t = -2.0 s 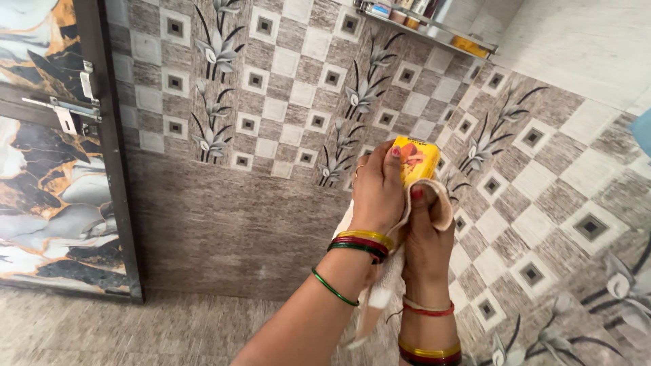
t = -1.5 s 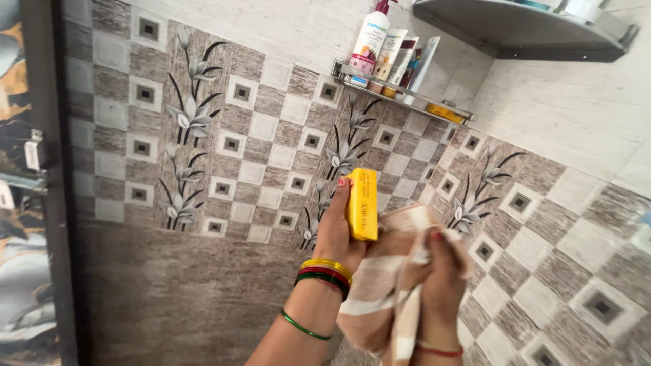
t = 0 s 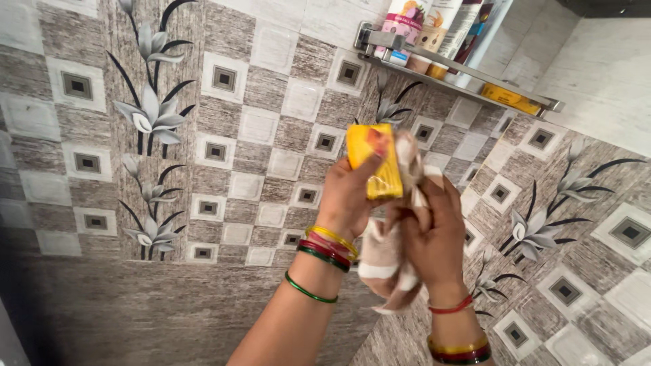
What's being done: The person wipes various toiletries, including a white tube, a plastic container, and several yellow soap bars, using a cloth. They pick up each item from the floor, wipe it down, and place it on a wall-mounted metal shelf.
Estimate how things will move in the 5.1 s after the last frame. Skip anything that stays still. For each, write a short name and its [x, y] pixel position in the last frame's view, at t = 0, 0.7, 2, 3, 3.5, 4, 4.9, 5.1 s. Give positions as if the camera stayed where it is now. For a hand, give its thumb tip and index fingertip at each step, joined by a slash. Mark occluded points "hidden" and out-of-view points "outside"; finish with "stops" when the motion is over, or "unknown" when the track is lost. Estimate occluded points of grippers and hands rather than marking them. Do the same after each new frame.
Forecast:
peach and white striped cloth: [397, 229] [451, 232] [505, 119] [518, 222] outside hidden hidden hidden
orange-yellow wrapped soap bar: [374, 161] [458, 153] [533, 89] [539, 73] [539, 73] hidden hidden hidden
left hand: [376, 152]/[383, 149] [448, 141]/[459, 139] [502, 100]/[514, 82] [564, 182]/[560, 157] outside unknown
right hand: [411, 209]/[417, 177] [460, 204]/[478, 143] [554, 96]/[565, 76] [549, 225]/[592, 156] outside unknown

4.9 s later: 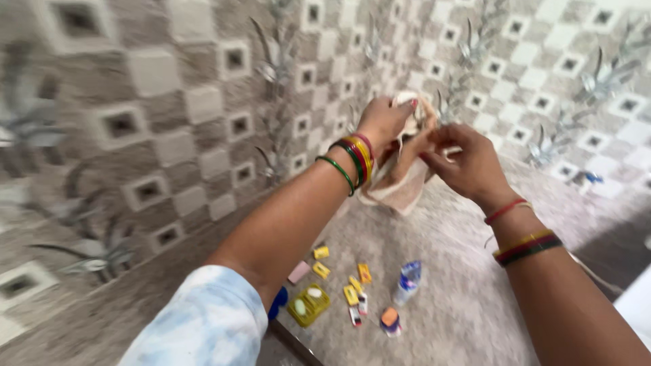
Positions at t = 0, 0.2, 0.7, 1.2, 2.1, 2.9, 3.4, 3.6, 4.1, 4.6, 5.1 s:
peach and white striped cloth: [405, 158] [418, 168] [436, 209] [418, 230] [406, 247] [434, 204] [434, 118] [414, 110] [310, 260] hidden hidden
yellow wrapped soap bar: [350, 295] [350, 295] [350, 295] [363, 266] [375, 241] [402, 195] [421, 108] [404, 113] [142, 203] hidden hidden
yellow wrapped soap bar: [355, 284] [355, 284] [355, 284] [371, 260] [384, 239] [411, 210] [433, 137] [418, 141] [230, 231] outside hidden
left hand: [413, 103]/[413, 113] [424, 118]/[420, 134] [432, 174]/[428, 180] [406, 222]/[397, 229] [390, 238]/[371, 231] [406, 193]/[409, 190] [423, 114]/[424, 107] [412, 113]/[404, 103] [116, 216]/[153, 182] unknown
right hand: [424, 154]/[434, 138] [416, 181]/[439, 125] [445, 194]/[452, 175] [424, 222]/[430, 208] [406, 240]/[413, 234] [439, 194]/[438, 194] [440, 115]/[430, 104] [417, 101]/[401, 90] [324, 238]/[306, 250] unknown

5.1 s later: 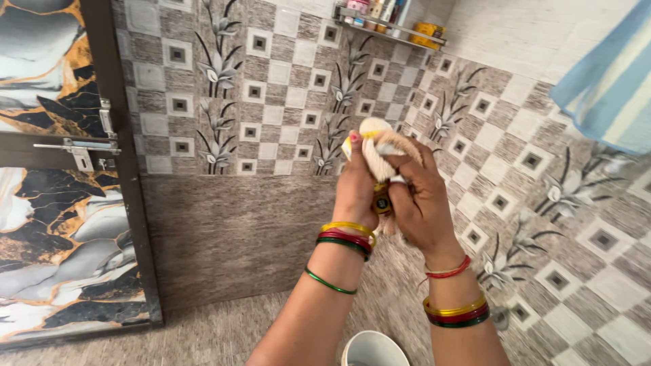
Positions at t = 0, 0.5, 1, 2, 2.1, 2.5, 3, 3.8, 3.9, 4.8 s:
peach and white striped cloth: [387, 163] [404, 151] [415, 122] [371, 103] [374, 93] [397, 70] [427, 49] [401, 59] [402, 65] [377, 73]
yellow wrapped soap bar: [362, 145] [397, 112] [386, 106] [349, 72] [361, 61] [393, 25] [388, 26] [382, 37] stops
yellow wrapped soap bar: [381, 198] [386, 163] [388, 139] [348, 98] [361, 89] [376, 55] [350, 45] [349, 50] [375, 46] [363, 54]
left hand: [352, 135]/[385, 143] [398, 107]/[393, 112] [377, 97]/[384, 101] [345, 64]/[351, 70] [358, 53]/[364, 60] [391, 53]/[383, 54] [371, 41]/[375, 23] [377, 47]/[376, 24] [386, 48]/[375, 21] [361, 36]/[362, 41]
right hand: [400, 183]/[382, 157] [408, 120]/[410, 93] [406, 116]/[412, 117] [371, 80]/[376, 76] [375, 80]/[369, 63] [404, 44]/[406, 29] [398, 25]/[401, 23] [416, 19]/[419, 27] [427, 25]/[423, 38] [393, 52]/[401, 54]

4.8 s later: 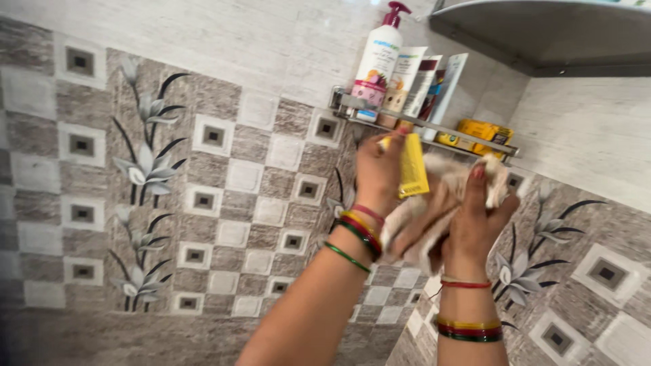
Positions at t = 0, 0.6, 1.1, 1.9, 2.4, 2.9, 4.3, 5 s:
peach and white striped cloth: [437, 208] [405, 225] [370, 223] [363, 282] [368, 214] [402, 261] [345, 177] [358, 176]
yellow wrapped soap bar: [409, 165] [388, 196] [370, 204] [346, 215] [364, 215] [384, 216] [487, 106] [456, 122]
left hand: [406, 132]/[407, 140] [403, 192]/[395, 183] [347, 187]/[358, 196] [355, 186]/[360, 199] [359, 196]/[376, 195] [399, 212]/[403, 204] [430, 141]/[437, 111] [425, 141]/[430, 115]
right hand: [479, 175]/[494, 174] [414, 186]/[405, 191] [374, 209]/[369, 200] [378, 218]/[362, 220] [366, 203]/[368, 186] [427, 208]/[426, 194] [488, 115]/[498, 103] [464, 97]/[482, 94]

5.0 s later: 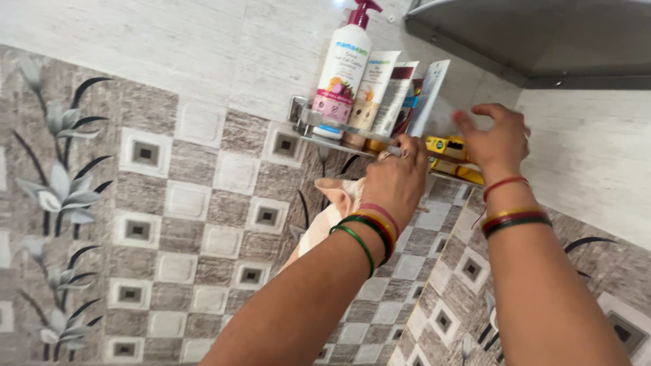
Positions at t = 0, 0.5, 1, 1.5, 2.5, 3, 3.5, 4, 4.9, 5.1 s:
peach and white striped cloth: [328, 213] [328, 214] [332, 214] [342, 212] [344, 222] outside hidden hidden hidden hidden
yellow wrapped soap bar: [447, 147] [444, 149] [450, 149] [463, 147] [446, 138] [446, 138] [446, 138] hidden hidden hidden
left hand: [408, 171]/[414, 139] [407, 175]/[411, 141] [417, 174]/[416, 141] [425, 173]/[419, 139] [430, 187]/[431, 144] [584, 308]/[587, 266] unknown
right hand: [454, 116]/[475, 112] [450, 144]/[484, 140] [459, 148]/[494, 133] [482, 161]/[488, 144] [453, 203]/[517, 187] outside/[628, 354] unknown

